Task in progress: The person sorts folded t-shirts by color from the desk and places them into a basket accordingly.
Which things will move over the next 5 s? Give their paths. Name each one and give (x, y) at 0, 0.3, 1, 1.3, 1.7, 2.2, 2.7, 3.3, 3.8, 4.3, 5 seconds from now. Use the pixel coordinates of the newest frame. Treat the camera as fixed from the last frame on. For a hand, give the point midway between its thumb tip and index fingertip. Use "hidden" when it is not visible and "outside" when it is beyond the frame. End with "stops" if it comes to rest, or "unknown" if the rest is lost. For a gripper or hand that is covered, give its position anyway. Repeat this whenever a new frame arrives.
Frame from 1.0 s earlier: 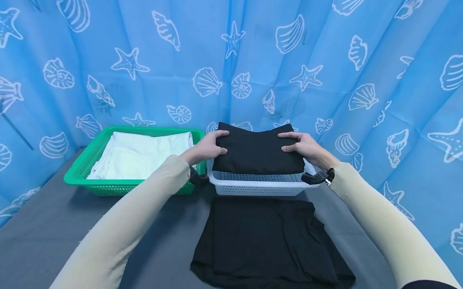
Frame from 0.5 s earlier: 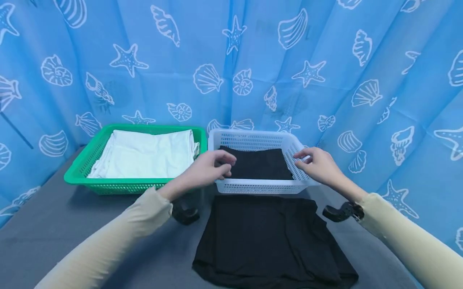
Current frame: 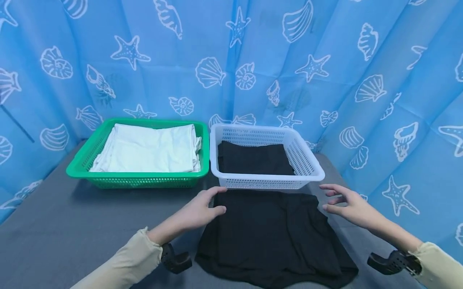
large folded black t-shirt: (271, 237) (271, 237) (271, 237) (270, 237) (270, 237) (270, 238) (270, 238) (270, 232) (273, 218) (270, 176) (262, 148)
left hand: (230, 198) (234, 198) (246, 218) (244, 221) (242, 221) (242, 221) (242, 222) (243, 211) (238, 192) (233, 157) (233, 131)
right hand: (324, 196) (320, 207) (306, 217) (305, 217) (304, 215) (304, 216) (304, 216) (306, 211) (316, 195) (321, 156) (299, 134)

